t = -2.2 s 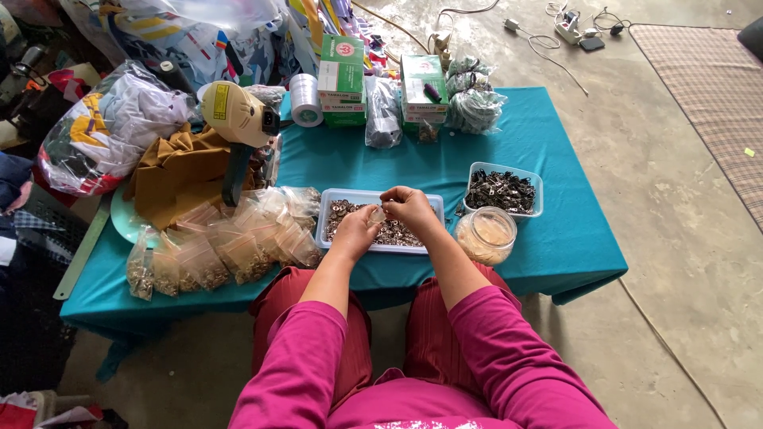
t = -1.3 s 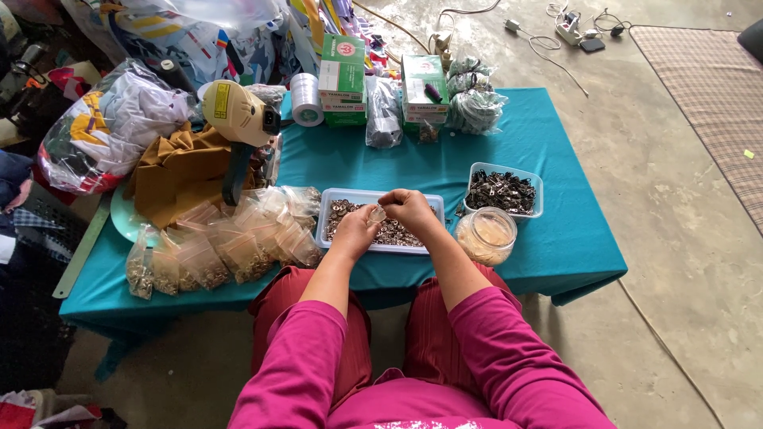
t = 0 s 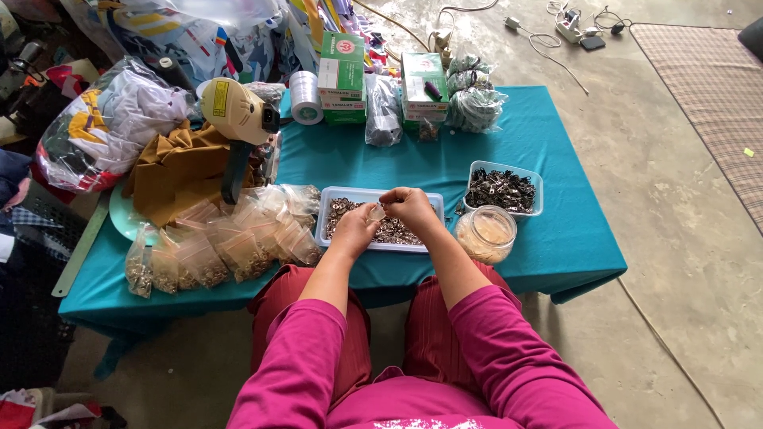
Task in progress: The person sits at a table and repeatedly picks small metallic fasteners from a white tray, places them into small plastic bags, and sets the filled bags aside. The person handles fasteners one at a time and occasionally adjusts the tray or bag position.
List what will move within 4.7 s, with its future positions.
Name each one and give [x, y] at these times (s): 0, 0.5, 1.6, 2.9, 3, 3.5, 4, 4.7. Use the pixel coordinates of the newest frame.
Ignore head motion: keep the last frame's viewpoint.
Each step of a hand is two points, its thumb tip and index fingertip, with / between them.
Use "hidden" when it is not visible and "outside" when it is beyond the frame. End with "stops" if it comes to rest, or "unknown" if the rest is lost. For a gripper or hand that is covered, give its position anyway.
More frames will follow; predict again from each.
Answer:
small clear plastic bag: [374, 213] [361, 204] [365, 203] [272, 246] [265, 260] stops
left hand: [377, 224]/[377, 206] [362, 200]/[359, 185] [345, 194]/[350, 184] [262, 229]/[270, 226] [255, 245]/[264, 241] [256, 269]/[218, 246] [273, 286]/[276, 269] [268, 280]/[269, 266]
right hand: [386, 209]/[378, 198] [398, 218]/[388, 217] [386, 197]/[385, 202] [384, 216]/[383, 211] [384, 216]/[382, 211] [393, 221]/[390, 215] [391, 234]/[388, 225] [489, 218]/[491, 215]

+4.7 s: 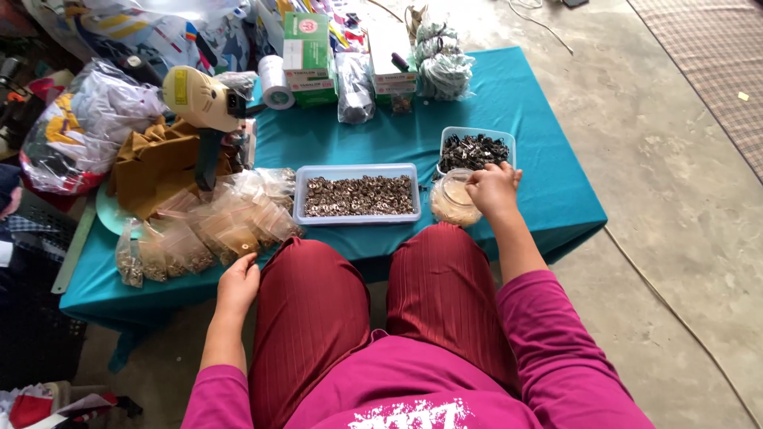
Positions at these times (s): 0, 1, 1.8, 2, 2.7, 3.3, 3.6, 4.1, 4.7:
small clear plastic bag: hidden [357, 180] [354, 209] [350, 214] [350, 219] [350, 220] [346, 230] [350, 208] [307, 175]
left hand: [255, 267]/[256, 255] [341, 177]/[348, 174] [360, 197]/[351, 201] [361, 197]/[350, 202] [360, 198]/[368, 201] [376, 218]/[377, 196] [377, 230]/[380, 207] [369, 207]/[366, 192] [319, 171]/[303, 159]
right hand: [467, 187]/[469, 184] [379, 183]/[380, 181] [373, 185]/[363, 172] [362, 193]/[353, 185] [364, 195]/[360, 193] [375, 187]/[359, 218] [378, 187]/[362, 230] [376, 172]/[372, 180] [324, 216]/[328, 210]

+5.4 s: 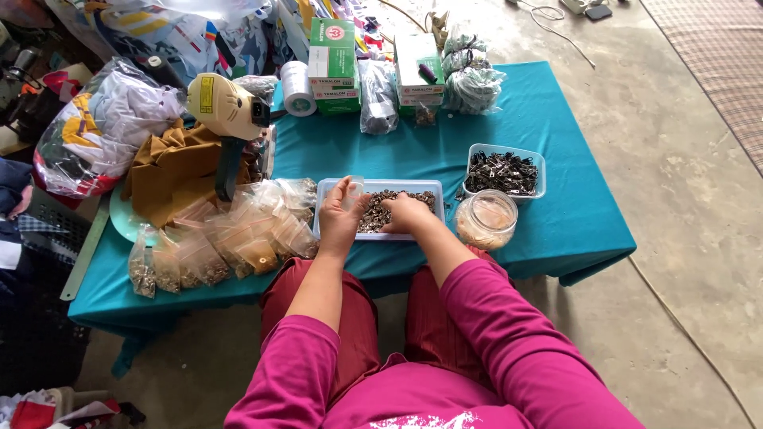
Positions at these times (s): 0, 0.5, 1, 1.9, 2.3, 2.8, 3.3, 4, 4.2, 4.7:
small clear plastic bag: [353, 193] [358, 196] [362, 198] [366, 201] [370, 204] stops
left hand: [371, 195]/[350, 177] [375, 203]/[356, 180] [378, 205]/[361, 183] [380, 211]/[366, 189] [382, 213]/[369, 193] stops
right hand: [379, 232]/[381, 204] [392, 214]/[389, 213] [393, 192]/[390, 182] [395, 190]/[392, 177] [394, 191]/[391, 177] [389, 194]/[386, 181] stops

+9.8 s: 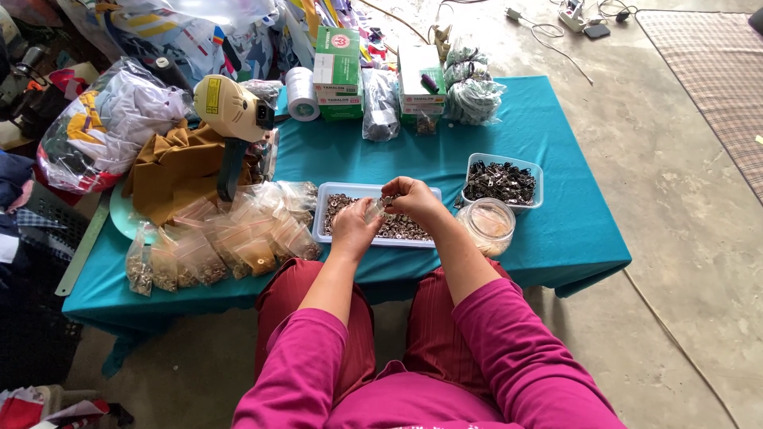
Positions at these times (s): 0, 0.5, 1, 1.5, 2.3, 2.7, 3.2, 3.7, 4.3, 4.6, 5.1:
small clear plastic bag: [374, 211] [374, 210] [374, 210] [374, 211] [373, 212] [372, 211] [358, 203] [348, 200] [362, 206] [366, 208] [373, 213]
left hand: [382, 218]/[372, 200] [382, 218]/[373, 201] [382, 218]/[373, 201] [382, 218]/[373, 201] [381, 218]/[373, 201] [381, 211]/[372, 198] [365, 197]/[354, 185] [358, 200]/[346, 187] [375, 207]/[363, 193] [380, 211]/[368, 196] [382, 221]/[373, 202]
right hand: [390, 206]/[382, 187] [386, 208]/[378, 191] [385, 206]/[377, 190] [387, 202]/[376, 190] [398, 169]/[373, 169] [396, 169]/[379, 168] [406, 214]/[398, 206] [392, 226]/[389, 223] [397, 200]/[391, 194] [396, 207]/[389, 191] [388, 204]/[383, 190]

